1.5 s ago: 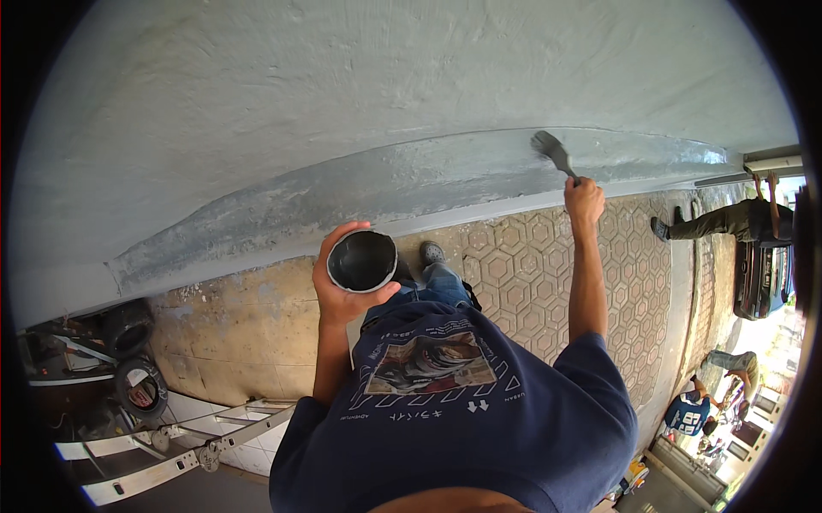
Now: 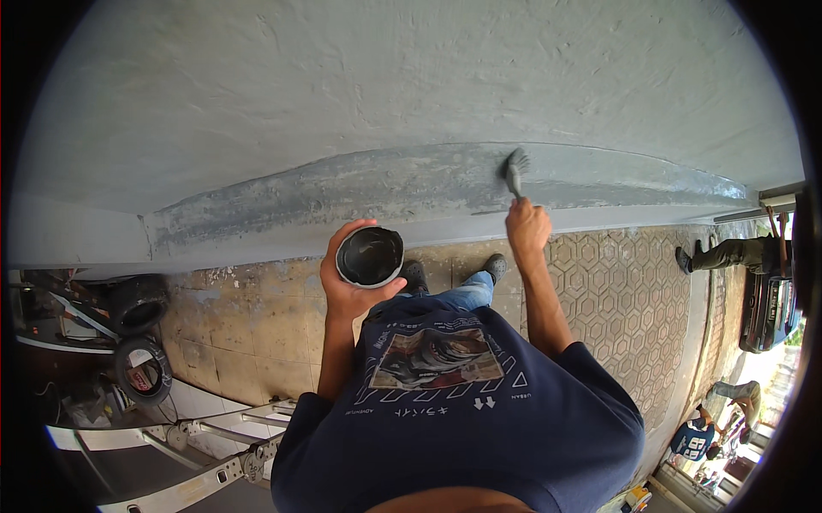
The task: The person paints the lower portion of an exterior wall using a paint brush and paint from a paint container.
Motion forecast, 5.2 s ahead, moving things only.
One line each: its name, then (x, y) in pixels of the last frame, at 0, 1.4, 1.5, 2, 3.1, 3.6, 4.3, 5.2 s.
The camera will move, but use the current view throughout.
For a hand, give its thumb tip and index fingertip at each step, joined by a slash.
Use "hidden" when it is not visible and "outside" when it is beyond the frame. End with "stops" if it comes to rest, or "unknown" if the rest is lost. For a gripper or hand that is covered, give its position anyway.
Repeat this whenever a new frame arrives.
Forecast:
gray paint brush: (515, 177) (444, 178) (535, 173) (484, 179) (508, 196) (618, 201) (657, 192) (642, 191)
small round paint container: (369, 256) (362, 236) (363, 234) (392, 218) (475, 192) (518, 177) (579, 172) (611, 186)
left hand: (404, 282)/(363, 221) (397, 260)/(361, 205) (394, 258)/(361, 204) (419, 247)/(392, 192) (493, 226)/(477, 163) (534, 211)/(520, 153) (590, 204)/(578, 151) (617, 220)/(613, 167)
right hand: (514, 201)/(522, 209) (469, 205)/(476, 208) (551, 197)/(556, 203) (487, 210)/(493, 213) (522, 224)/(525, 229) (617, 224)/(618, 228) (663, 213)/(664, 222) (649, 211)/(650, 222)

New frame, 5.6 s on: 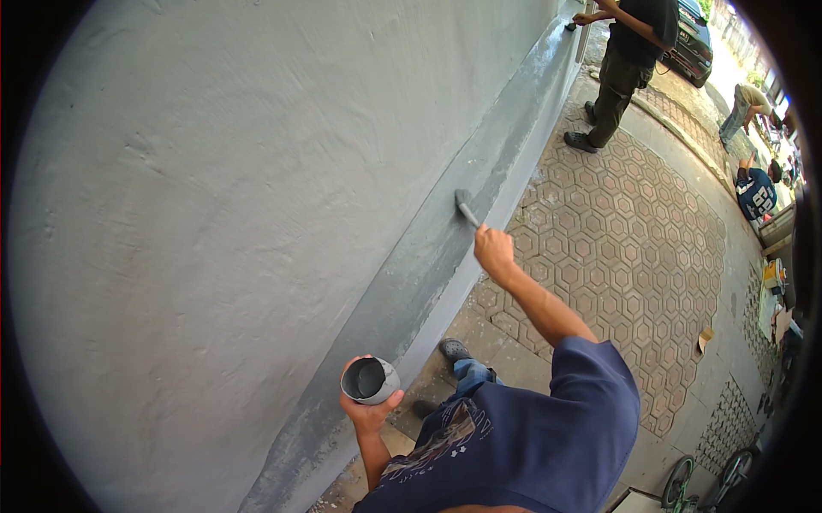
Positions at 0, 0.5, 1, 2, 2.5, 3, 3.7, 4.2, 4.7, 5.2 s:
gray paint brush: (467, 212) (407, 321) (360, 378) (348, 426) (386, 354) (367, 355) (374, 358) (374, 363) (356, 375) (347, 397)
small round paint container: (369, 380) (352, 444) (336, 492) (330, 501) (326, 507) (329, 504) (333, 496) (335, 498) (336, 496) (328, 492)
left hand: (402, 392)/(361, 360) (385, 456)/(340, 423) (363, 502)/(322, 475) (355, 509)/(314, 487) (352, 512)/(311, 494) (353, 510)/(313, 492) (359, 504)/(318, 482) (361, 506)/(320, 485) (360, 500)/(319, 483) (354, 497)/(312, 478)
right hand: (479, 235)/(484, 239) (428, 319)/(440, 306) (363, 389)/(368, 386) (364, 429)/(373, 420) (403, 350)/(409, 331) (373, 352)/(379, 349) (387, 361)/(393, 361) (379, 355)/(388, 346) (348, 369)/(363, 371) (347, 390)/(354, 387)

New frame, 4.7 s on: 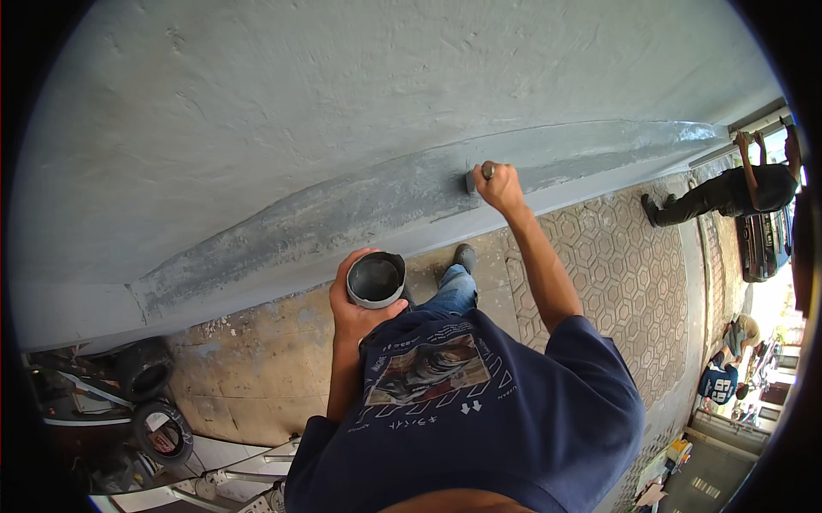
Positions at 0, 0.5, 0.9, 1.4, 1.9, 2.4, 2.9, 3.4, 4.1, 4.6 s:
gray paint brush: (477, 177) (467, 184) (549, 172) (438, 208) (593, 165) (525, 185) (627, 146) (642, 134) (628, 143) (637, 144)
small round paint container: (375, 280) (375, 266) (400, 253) (430, 235) (461, 216) (533, 183) (563, 179) (545, 174) (556, 173) hidden
left hand: (404, 301)/(366, 250) (408, 290)/(368, 237) (433, 278)/(392, 222) unknown
right hand: (477, 166)/(486, 178) (481, 175)/(481, 180) (554, 174)/(556, 176) (442, 222)/(442, 212) (595, 169)/(596, 170) (532, 197)/(533, 191) (631, 148)/(632, 149) (642, 136)/(642, 137) (632, 150)/(632, 149) (639, 151)/(640, 152)

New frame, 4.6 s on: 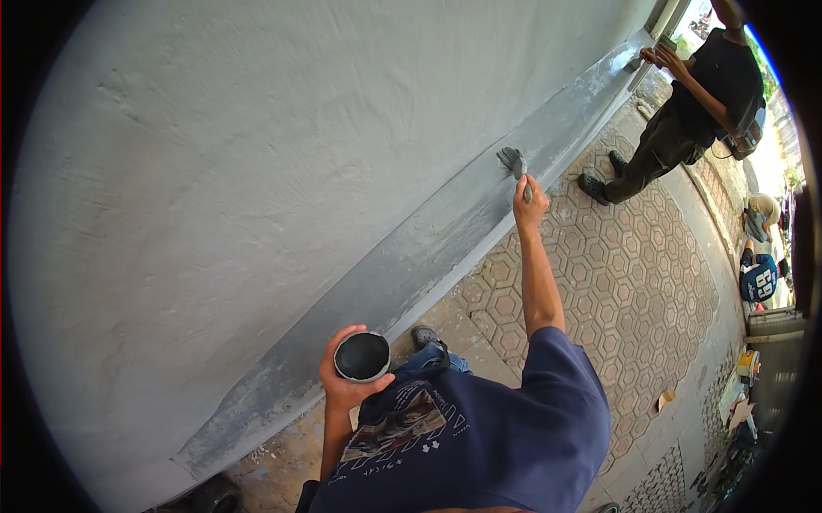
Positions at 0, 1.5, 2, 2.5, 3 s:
gray paint brush: (518, 169) (486, 225) (526, 199) (497, 207) (454, 308)
small round paint container: hidden (388, 358) (397, 364) (381, 375) (353, 427)
right hand: (524, 177)/(527, 175) (500, 232)/(498, 231) (538, 210)/(535, 205) (503, 214)/(504, 211) (480, 316)/(470, 310)

